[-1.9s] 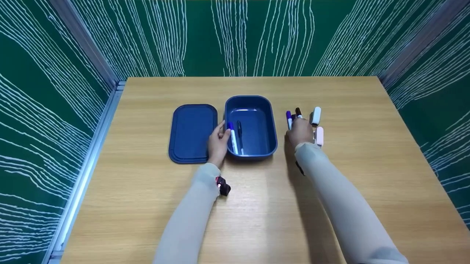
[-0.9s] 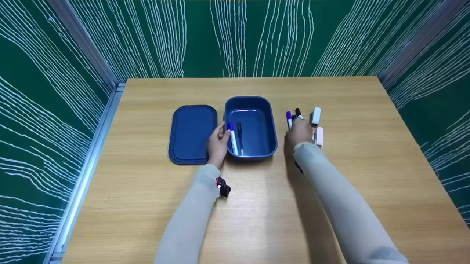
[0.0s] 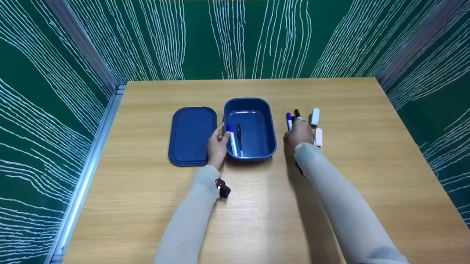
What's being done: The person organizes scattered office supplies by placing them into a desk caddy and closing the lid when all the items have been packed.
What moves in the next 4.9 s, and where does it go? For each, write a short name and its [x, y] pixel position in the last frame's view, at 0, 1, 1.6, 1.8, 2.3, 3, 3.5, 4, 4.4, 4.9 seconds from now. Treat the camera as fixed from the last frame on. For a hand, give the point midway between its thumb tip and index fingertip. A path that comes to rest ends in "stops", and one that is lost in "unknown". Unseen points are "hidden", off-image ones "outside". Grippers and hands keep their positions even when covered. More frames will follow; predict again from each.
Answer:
white marker with blue cap: [291, 127] [294, 115] [298, 107] [296, 107] [286, 108] [275, 109] [265, 112] [259, 114] [256, 121] [253, 129]
right hand: [299, 131] [302, 117] [303, 107] [302, 106] [293, 108] [282, 108] [272, 111] [266, 113] [263, 119] [260, 128]

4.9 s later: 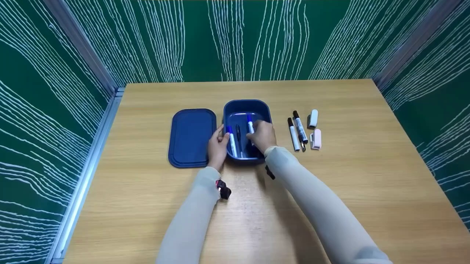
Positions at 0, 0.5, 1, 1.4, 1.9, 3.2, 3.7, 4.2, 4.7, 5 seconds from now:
right hand: [259, 130] [258, 135] [258, 137] [258, 136] [260, 126] [304, 123] [300, 133] [302, 133] stops

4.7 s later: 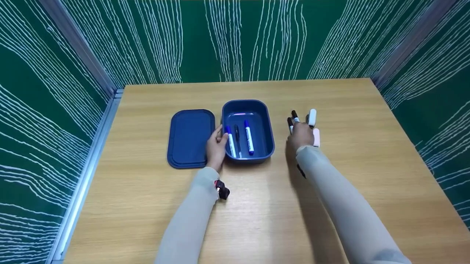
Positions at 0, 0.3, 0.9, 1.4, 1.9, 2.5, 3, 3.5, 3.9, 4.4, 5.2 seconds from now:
white marker with black cap: [292, 133] [292, 133] [292, 133] [293, 131] [294, 124] [296, 114] [296, 109] [289, 112] [276, 114] [265, 115] [259, 124]
right hand: [302, 133] [303, 133] [300, 134] [299, 130] [299, 123] [301, 112] [301, 107] [295, 110] [282, 112] [271, 113] [267, 126]

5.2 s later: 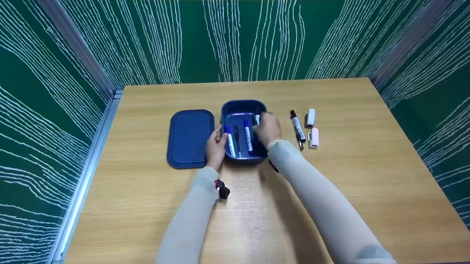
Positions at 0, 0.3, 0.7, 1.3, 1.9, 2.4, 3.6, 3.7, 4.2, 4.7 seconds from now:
white marker with black cap: [258, 123] [255, 129] [254, 132] stops
right hand: [266, 126] [263, 131] [262, 133] [264, 132] [262, 132] [279, 114] [310, 127] stops

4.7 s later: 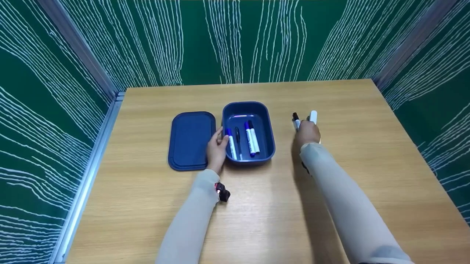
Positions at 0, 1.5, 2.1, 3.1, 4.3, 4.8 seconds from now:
printed marker with dark cap: [300, 128] [296, 114] [284, 116] [265, 118] [257, 131] [257, 134]
right hand: [310, 130] [302, 115] [290, 114] [272, 118] [264, 132] [265, 134]

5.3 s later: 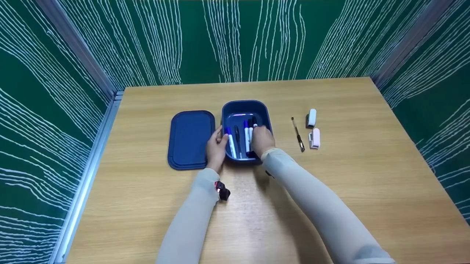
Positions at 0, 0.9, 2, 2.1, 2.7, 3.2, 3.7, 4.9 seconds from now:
thin clear and black pen: [297, 134] [297, 134] [297, 134] [297, 134] [297, 134] [297, 134] [297, 134] [298, 111]
right hand: [265, 134] [270, 121] [308, 123] [308, 125] [308, 132] [308, 131] [305, 133] [305, 108]

